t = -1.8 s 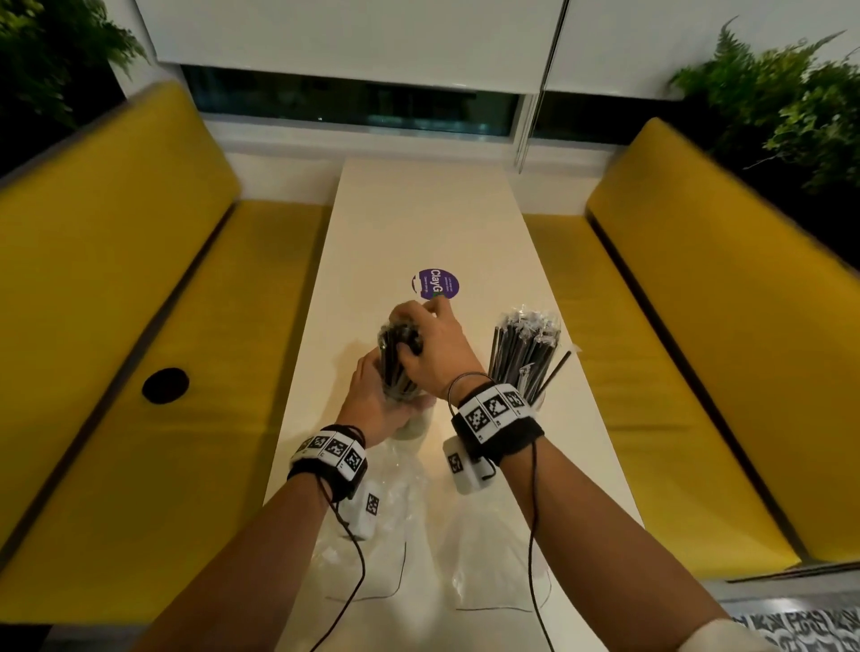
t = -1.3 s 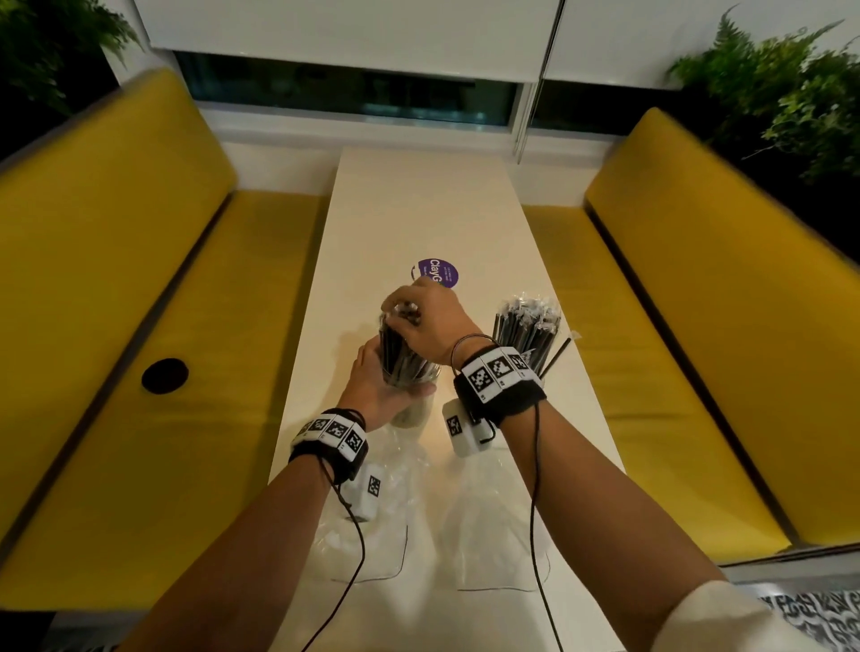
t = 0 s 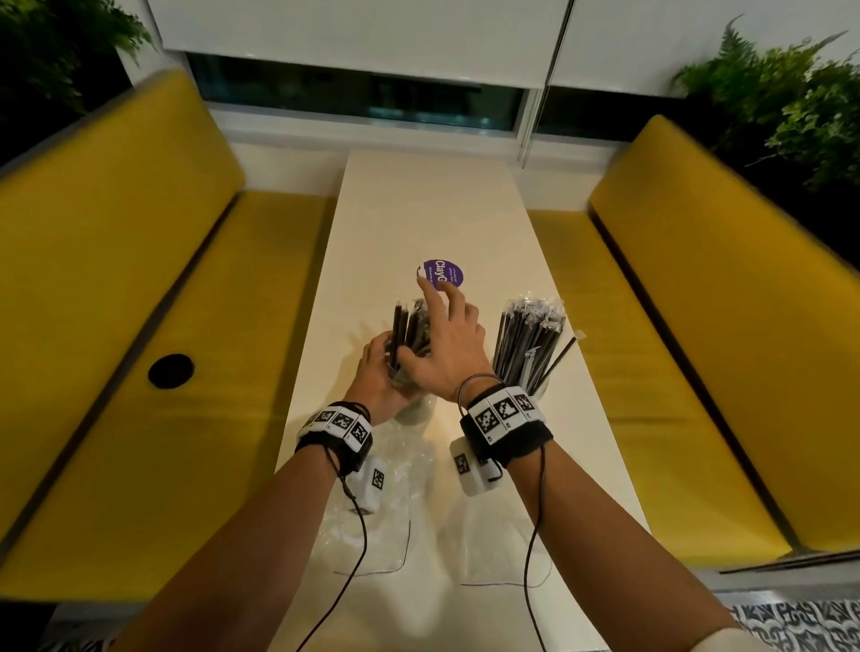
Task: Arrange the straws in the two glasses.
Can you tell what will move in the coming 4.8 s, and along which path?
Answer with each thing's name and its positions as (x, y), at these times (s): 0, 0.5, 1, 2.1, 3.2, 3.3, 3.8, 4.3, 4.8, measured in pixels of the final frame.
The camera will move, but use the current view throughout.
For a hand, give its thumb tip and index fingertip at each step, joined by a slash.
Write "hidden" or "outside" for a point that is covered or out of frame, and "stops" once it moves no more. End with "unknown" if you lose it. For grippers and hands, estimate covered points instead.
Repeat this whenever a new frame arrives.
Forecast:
bundle of wrapped black straws: (408, 344) (408, 359) (409, 353) (423, 354) stops
left hand: (436, 390)/(397, 339) (432, 389)/(396, 337) (438, 386)/(399, 336) (408, 321)/(386, 290) (542, 400)/(514, 365) (544, 407)/(506, 358) (549, 399)/(498, 354) (550, 397)/(501, 361) (548, 399)/(497, 361)
right hand: (398, 350)/(419, 282) (423, 312)/(417, 309) (397, 319)/(395, 288) (492, 268)/(479, 260) (532, 364)/(534, 326) (526, 348)/(539, 317) (530, 322)/(561, 283) (541, 310)/(538, 296) (540, 285)/(540, 276)

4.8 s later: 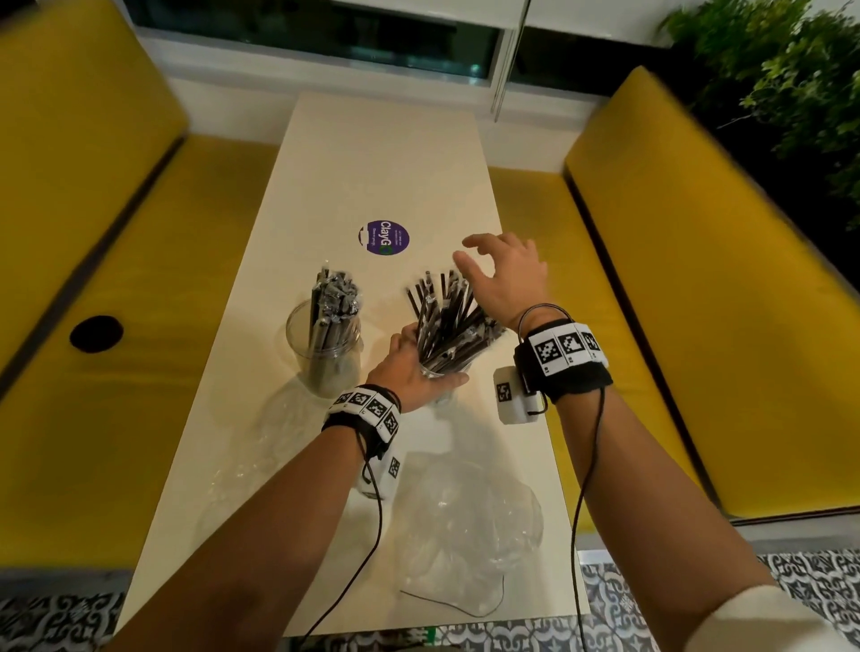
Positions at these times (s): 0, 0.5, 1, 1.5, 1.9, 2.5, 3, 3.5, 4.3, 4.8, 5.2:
bundle of wrapped black straws: (450, 327) (450, 332) (452, 337) (452, 325) (453, 335) (446, 324) (451, 336) (444, 334) (453, 327) (444, 344) (450, 344)
left hand: (466, 376)/(423, 334) (467, 375)/(421, 328) (465, 376)/(415, 336) (467, 375)/(422, 330) (471, 377)/(421, 326) (467, 379)/(423, 324) (468, 376)/(424, 327) (467, 376)/(421, 328) (466, 375)/(419, 326) (465, 378)/(424, 327) (467, 388)/(399, 323)
right hand: (455, 254)/(461, 243) (446, 265)/(462, 250) (467, 278)/(463, 280) (449, 262)/(446, 261) (436, 301)/(458, 260) (409, 318)/(446, 250) (472, 291)/(467, 280) (435, 281)/(437, 273) (430, 313)/(464, 264) (457, 294)/(462, 286) (457, 285)/(460, 299)

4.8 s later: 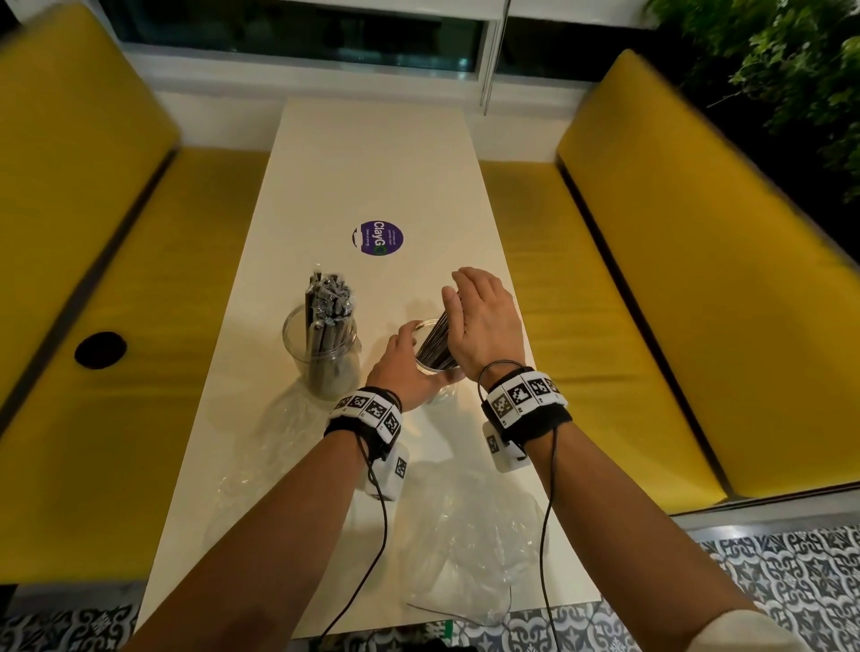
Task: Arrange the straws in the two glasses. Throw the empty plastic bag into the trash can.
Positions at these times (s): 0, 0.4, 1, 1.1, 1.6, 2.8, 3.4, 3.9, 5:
bundle of wrapped black straws: (439, 340) (443, 336) (462, 324) stops
clear plastic bag: (469, 540) (469, 540) (469, 540) (469, 540) (435, 541) (356, 456) (257, 478) (220, 508) (219, 642)
clear plastic bag: (271, 453) (271, 453) (271, 453) (271, 453) (271, 453) (271, 453) (270, 513) (235, 500) (232, 616)
left hand: (463, 373)/(421, 324) (465, 382)/(395, 322) (424, 431)/(426, 419) (438, 485)/(434, 460) (415, 531)/(406, 508) (267, 454)/(282, 453) (230, 499)/(242, 483) (207, 498)/(247, 481) (200, 623)/(239, 613)
right hand: (450, 290)/(455, 281) (448, 280)/(454, 295) (469, 401)/(466, 398) (458, 469)/(460, 447) (440, 501)/(442, 492) (353, 457)/(358, 429) (266, 492)/(273, 454) (223, 544)/(229, 464) outside/(235, 627)

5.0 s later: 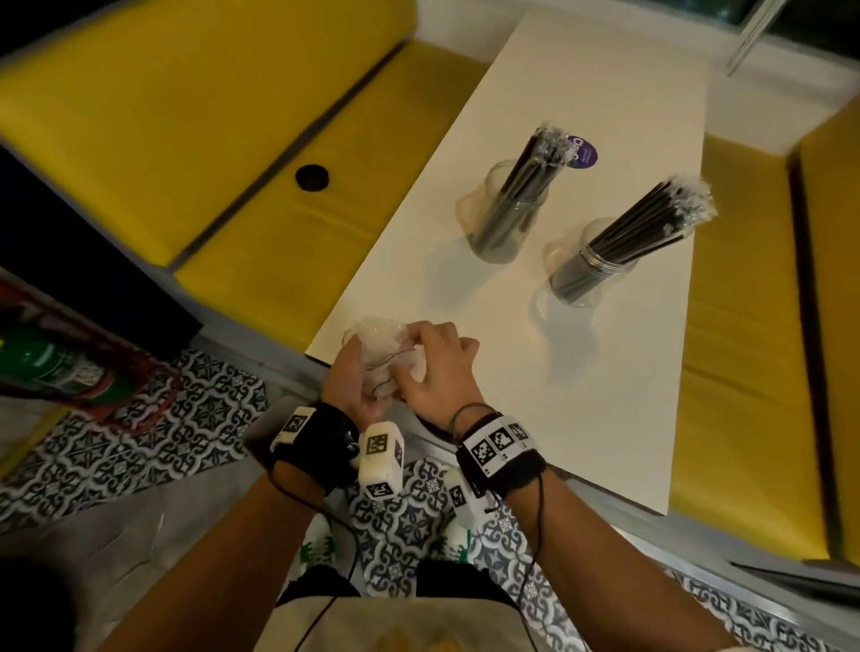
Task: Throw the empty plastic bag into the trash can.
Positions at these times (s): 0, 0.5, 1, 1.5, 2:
clear plastic bag: (383, 350) (244, 408) hidden hidden hidden
clear plastic bag: (379, 356) (236, 412) hidden hidden hidden
left hand: (368, 339)/(395, 345) (244, 403)/(237, 393) unknown
right hand: (396, 371)/(395, 346) (337, 444)/(321, 442) unknown

